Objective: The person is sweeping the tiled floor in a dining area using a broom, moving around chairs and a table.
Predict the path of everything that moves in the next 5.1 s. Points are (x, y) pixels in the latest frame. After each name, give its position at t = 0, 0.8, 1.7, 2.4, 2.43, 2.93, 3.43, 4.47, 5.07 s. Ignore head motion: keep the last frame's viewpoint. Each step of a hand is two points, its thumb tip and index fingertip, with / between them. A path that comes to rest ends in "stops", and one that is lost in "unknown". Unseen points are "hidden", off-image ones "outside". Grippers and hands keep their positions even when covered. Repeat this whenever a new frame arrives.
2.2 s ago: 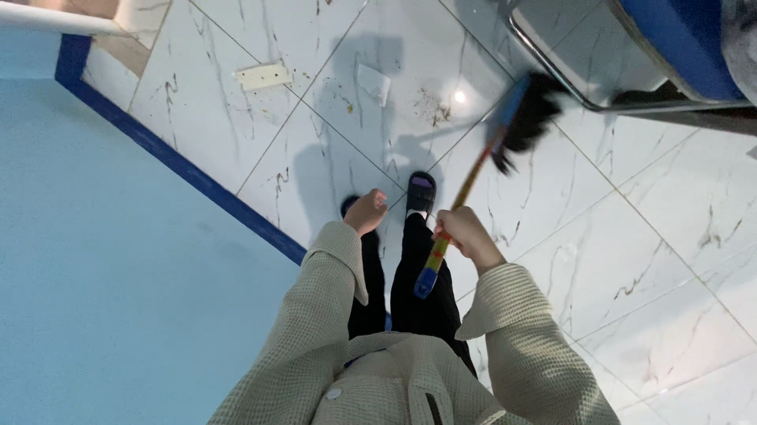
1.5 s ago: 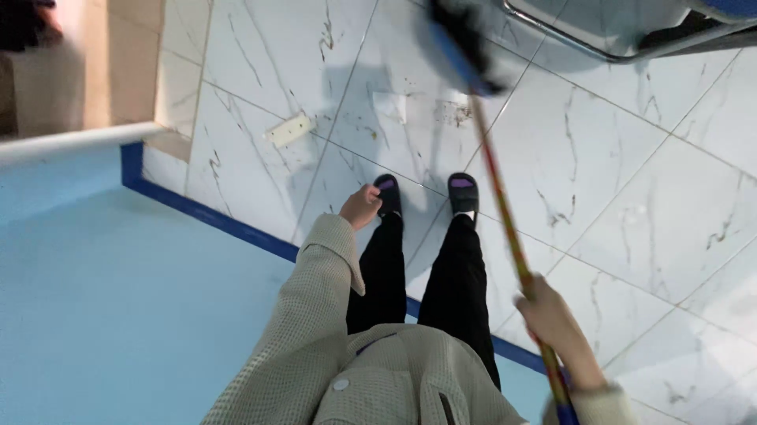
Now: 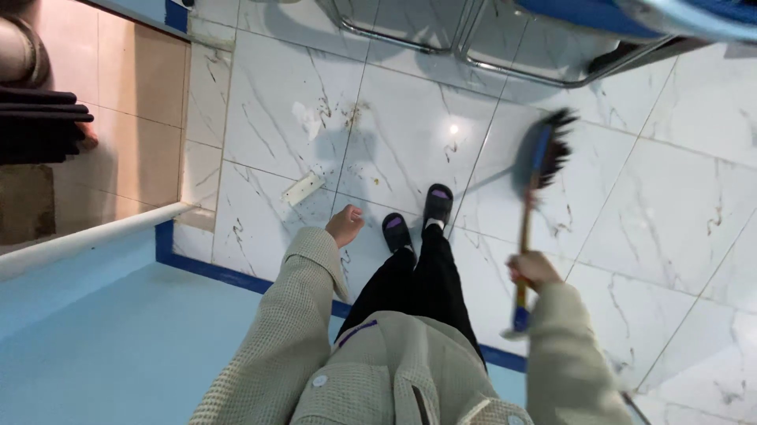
broom with blue head and red-yellow handle: (529, 207) (437, 127) (397, 156) (415, 154) (414, 158) (426, 211) (480, 239) (582, 247) (576, 240)
blue folding chair with chrome frame: (580, 24) (580, 24) (620, 3) (582, 69) (583, 73) (582, 165) (613, 229) (641, 263) (646, 278)
left hand: (364, 219)/(360, 213) (463, 140)/(460, 138) (409, 166)/(400, 168) (428, 171)/(428, 139) (430, 175)/(432, 137) (431, 234)/(454, 198) (482, 254)/(499, 232) (596, 254)/(592, 241) (579, 264)/(593, 257)
right hand: (509, 259)/(509, 267) (748, 44)/outside (678, 32)/(680, 9) (582, 189)/(594, 168) (581, 197)/(596, 177) (645, 330)/(655, 322) outside outside outside

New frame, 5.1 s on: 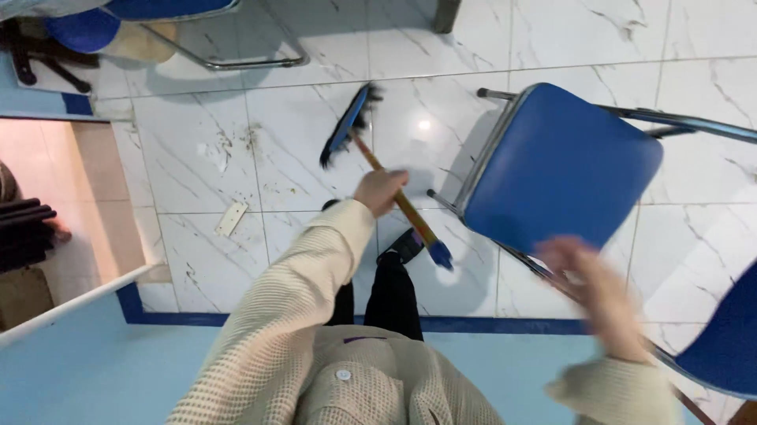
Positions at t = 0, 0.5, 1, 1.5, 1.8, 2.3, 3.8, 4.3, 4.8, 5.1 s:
broom with blue head and red-yellow handle: (381, 175) (334, 94) (374, 34) (397, 27) (396, 67) (392, 42) (378, 126) (309, 52) (388, 146) (361, 45)
left hand: (395, 196)/(401, 185) (335, 153)/(344, 129) (316, 132)/(311, 117) (320, 126)/(319, 117) (321, 131)/(320, 125) (317, 137)/(317, 132) (149, 10)/outside unknown
right hand: (583, 254)/(560, 247) (350, 193)/(359, 195) (373, 76)/(378, 84) (400, 106)/(405, 115) (402, 171)/(400, 187) (391, 89)/(396, 106) (405, 218)/(405, 235) (355, 100)/(370, 113) (415, 238)/(416, 257) (388, 126)/(391, 147)

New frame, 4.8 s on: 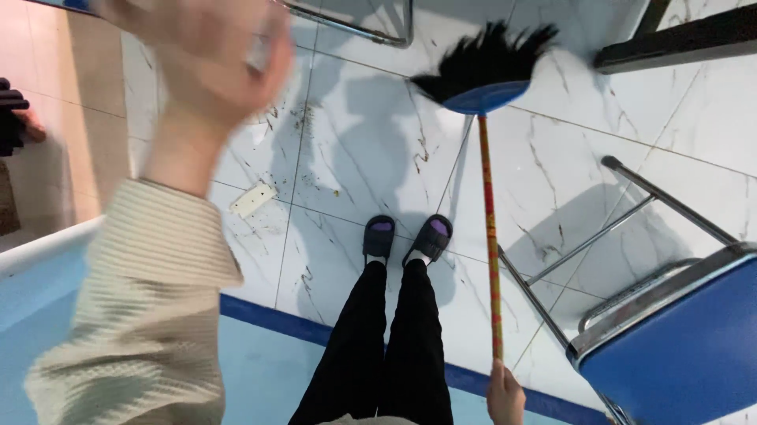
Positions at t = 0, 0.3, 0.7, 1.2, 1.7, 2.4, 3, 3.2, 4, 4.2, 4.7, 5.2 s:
broom with blue head and red-yellow handle: (490, 213) (539, 98) (514, 117) (511, 221) (574, 139) (702, 283) (572, 209) (518, 223) (554, 115) (442, 171) (405, 248) (478, 282)
right hand: (498, 355)/(490, 373) (533, 229)/(522, 251) (494, 243)/(486, 255) (517, 304)/(496, 295) (577, 184)/(566, 198) outside/(691, 419) (522, 291)/(527, 280) (486, 315)/(508, 296) (547, 210)/(560, 196) (440, 263)/(445, 238) (455, 370)/(455, 314) (465, 298)/(465, 306)

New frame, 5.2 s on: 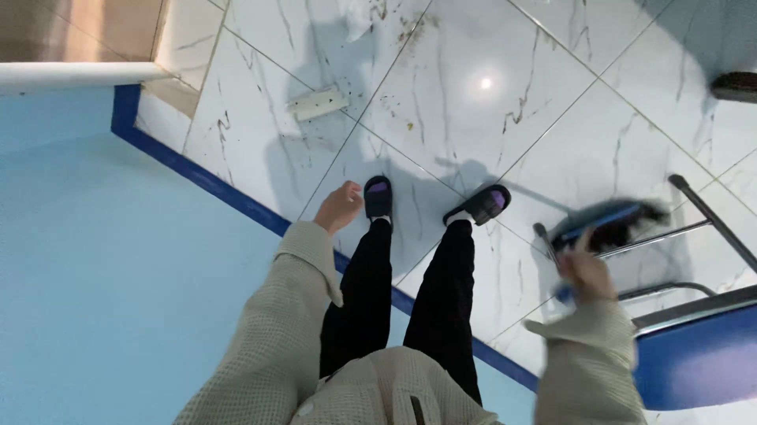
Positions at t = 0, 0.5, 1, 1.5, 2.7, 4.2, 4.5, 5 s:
broom with blue head and red-yellow handle: (584, 246) (409, 120) (498, 257) (426, 133) (402, 184) (311, 160) (382, 165) (423, 63)
left hand: (361, 200)/(359, 192) (351, 203)/(351, 194) (300, 206)/(300, 196) (308, 223)/(311, 214) (309, 214)/(310, 207) (303, 233)/(307, 224) (320, 219)/(320, 209) (364, 160)/(362, 147)
right hand: (564, 257)/(560, 264) (395, 202)/(402, 193) (476, 337)/(484, 334) (395, 171)/(403, 178) (389, 213)/(389, 216) (325, 232)/(330, 225) (399, 274)/(415, 235) (417, 142)/(432, 143)

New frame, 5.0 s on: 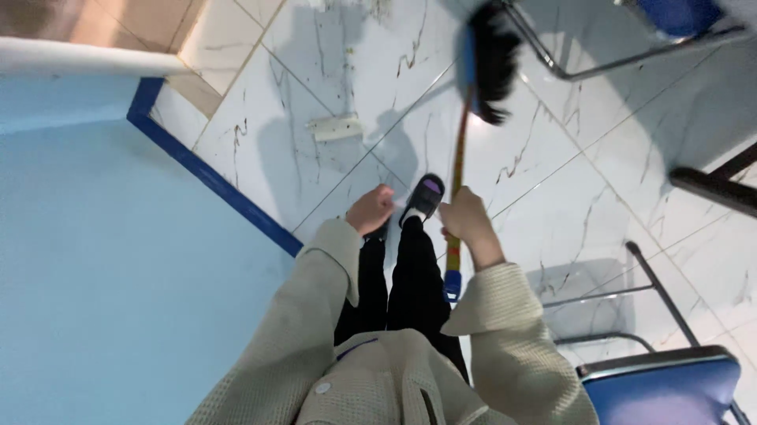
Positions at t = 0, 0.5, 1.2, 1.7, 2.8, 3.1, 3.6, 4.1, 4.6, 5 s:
broom with blue head and red-yellow handle: (461, 142) (465, 122) (386, 151) (337, 192) (402, 300) (434, 305) (476, 294) (588, 304) (555, 244) (495, 129)
blue folding chair with chrome frame: (662, 18) (662, 18) outside (571, 193) (456, 338) (459, 348) (485, 342) stops
left hand: (392, 204)/(390, 191) (483, 165)/(486, 156) (397, 162)/(394, 158) (347, 196)/(346, 196) (402, 311)/(400, 303) (431, 309)/(432, 305) (442, 292)/(452, 297) (514, 216)/(538, 194) (392, 149)/(388, 134) (401, 141)/(397, 133)
right hand: (446, 203)/(457, 205) (549, 173)/(553, 143) (709, 141)/(722, 112) (511, 392)/(525, 375) outside outside (446, 373)/(429, 342) (495, 339)/(496, 342) (487, 247)/(483, 252) (469, 241)/(469, 230)

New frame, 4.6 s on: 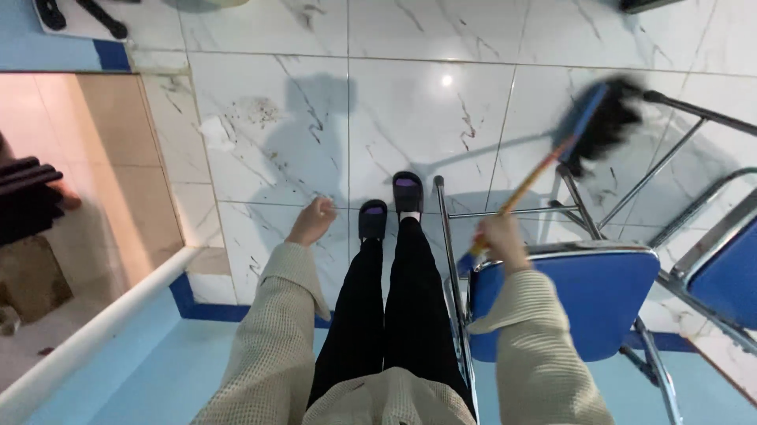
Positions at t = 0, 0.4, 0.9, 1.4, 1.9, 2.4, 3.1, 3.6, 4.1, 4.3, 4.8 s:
broom with blue head and red-yellow handle: (538, 175) (384, 146) (539, 47) (368, 46) outside (374, 34) outside (334, 83) (425, 80) (483, 35) (283, 161)
left hand: (338, 212)/(329, 201) (339, 201)/(335, 194) (324, 203)/(322, 199) (330, 208)/(329, 205) (313, 207)/(311, 204) (324, 197)/(322, 195) (320, 212)/(317, 208) (336, 212)/(334, 208) (326, 215)/(324, 210) (326, 221)/(324, 215) (329, 227)/(328, 223)
right hand: (481, 222)/(480, 229) (431, 253)/(430, 239) (514, 118)/(518, 129) (413, 134)/(423, 106) outside (443, 91)/(435, 77) (500, 82)/(511, 40) (392, 169)/(388, 127) (511, 211)/(515, 163) (516, 140)/(524, 120) (328, 214)/(326, 185)

